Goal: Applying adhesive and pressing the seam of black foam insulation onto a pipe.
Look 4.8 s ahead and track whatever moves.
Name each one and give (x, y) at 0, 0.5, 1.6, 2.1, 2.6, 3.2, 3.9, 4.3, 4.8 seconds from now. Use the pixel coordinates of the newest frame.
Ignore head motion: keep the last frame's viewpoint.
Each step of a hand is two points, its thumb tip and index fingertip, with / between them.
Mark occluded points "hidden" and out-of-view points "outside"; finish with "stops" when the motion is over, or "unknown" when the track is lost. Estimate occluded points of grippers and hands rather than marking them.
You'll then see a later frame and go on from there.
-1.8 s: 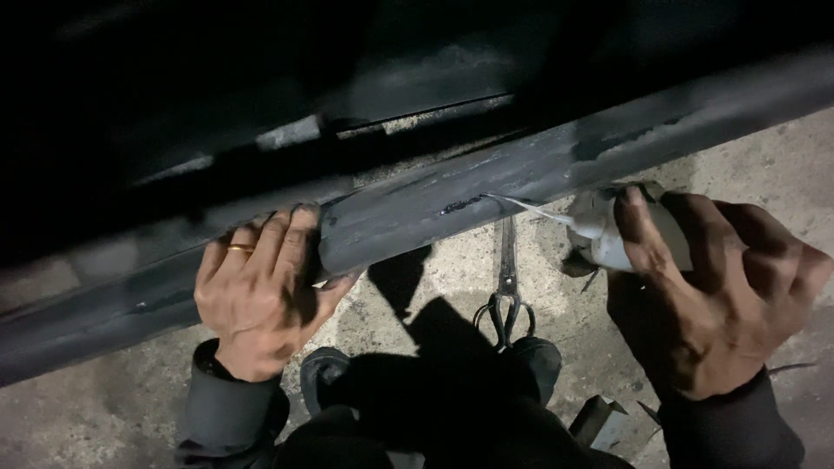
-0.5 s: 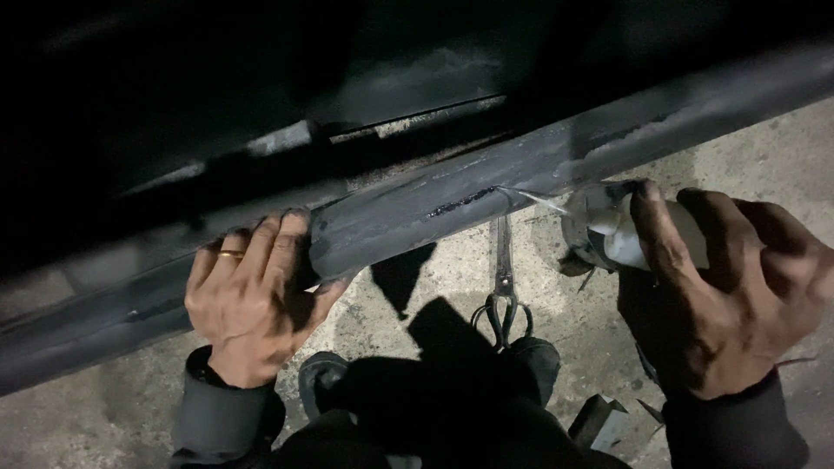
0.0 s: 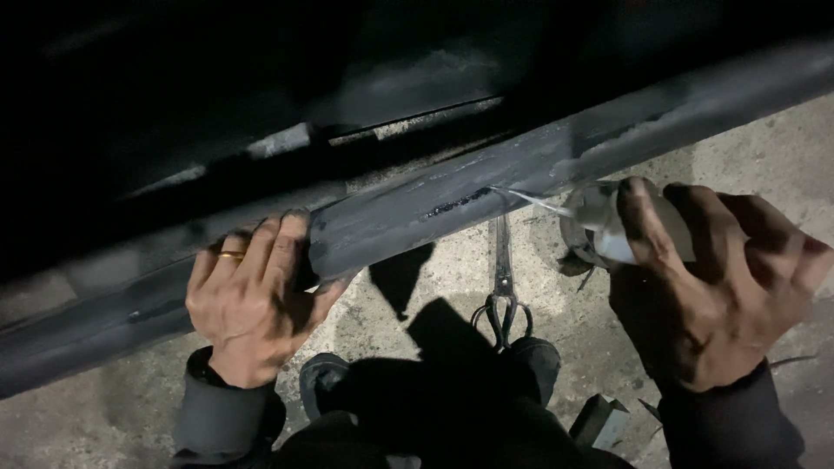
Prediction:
small translucent glue bottle with thin nozzle: (623, 227) (632, 228) (631, 226) (629, 224) (631, 229) (594, 314) (572, 320) stops
left hand: (349, 274)/(295, 211) (345, 276)/(291, 213) (346, 274)/(294, 212) (349, 276)/(299, 213) (351, 274)/(300, 212) (349, 266)/(294, 209) (320, 248)/(263, 202) (341, 261)/(288, 196) (339, 258)/(283, 201)
right hand: (685, 235)/(685, 204) (685, 240)/(666, 204) (681, 229)/(661, 213) (634, 247)/(659, 200) (650, 236)/(663, 200) (571, 326)/(602, 296) (639, 242)/(639, 227) (598, 190)/(594, 183) (622, 228)/(608, 210)

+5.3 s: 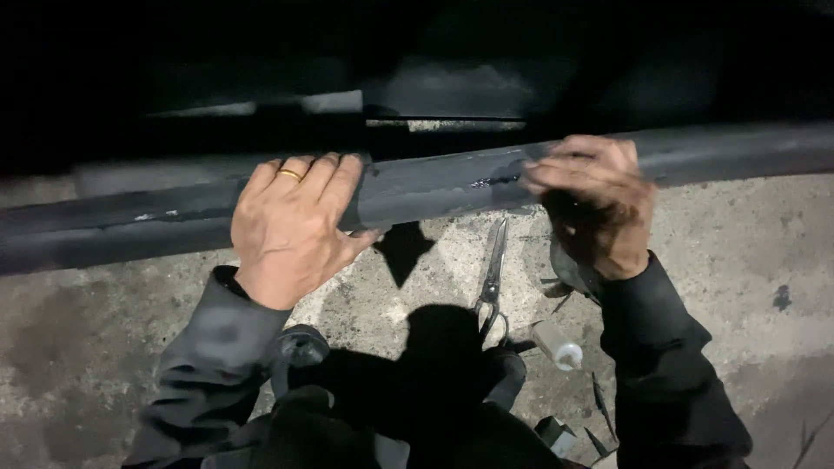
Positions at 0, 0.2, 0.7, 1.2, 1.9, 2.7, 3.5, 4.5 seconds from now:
left hand: (372, 236)/(354, 159) (376, 233)/(354, 157) (375, 229)/(354, 158) (383, 228)/(357, 154) (378, 220)/(352, 149) (485, 202)/(545, 131) (529, 195)/(581, 129) (406, 184)/(407, 111)
right hand: (530, 193)/(536, 180) (486, 199)/(489, 186) (511, 187)/(513, 176) (429, 240)/(443, 191) (536, 214)/(577, 156) (622, 335)/(668, 322) (592, 348)/(626, 335) (457, 366)/(468, 339)

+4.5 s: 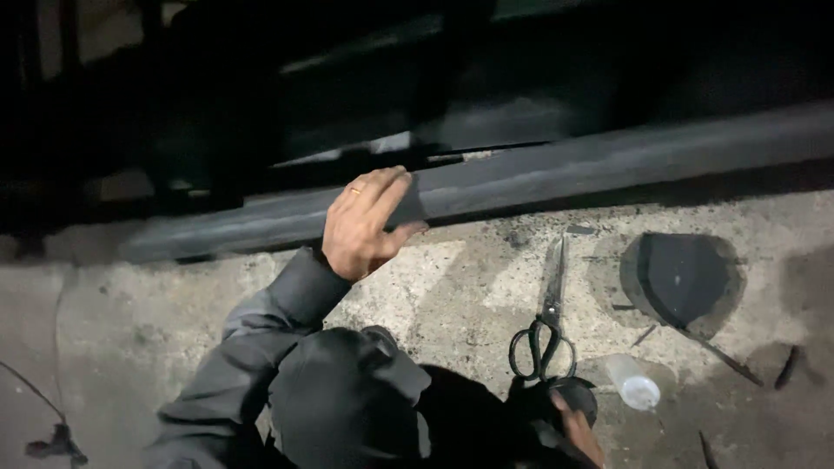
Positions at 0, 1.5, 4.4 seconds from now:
left hand: (421, 229)/(408, 173) (327, 260)/(293, 222) (339, 256)/(332, 222)
right hand: (544, 427)/(555, 396) (616, 394)/(623, 372) (616, 412)/(613, 389)

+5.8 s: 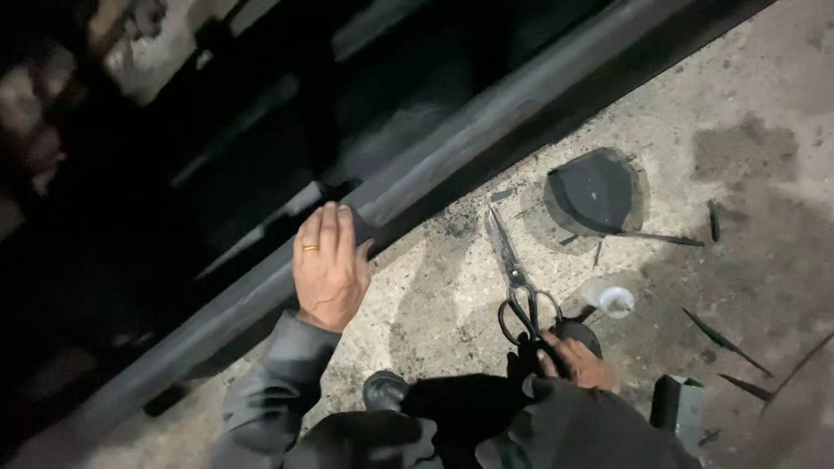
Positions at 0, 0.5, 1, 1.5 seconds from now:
left hand: (362, 247)/(343, 207) (437, 202)/(387, 150) (430, 202)/(394, 150) (556, 127)/(593, 39)
right hand: (543, 359)/(547, 333) (536, 354)/(541, 331) (509, 366)/(514, 344) (556, 342)/(597, 321)

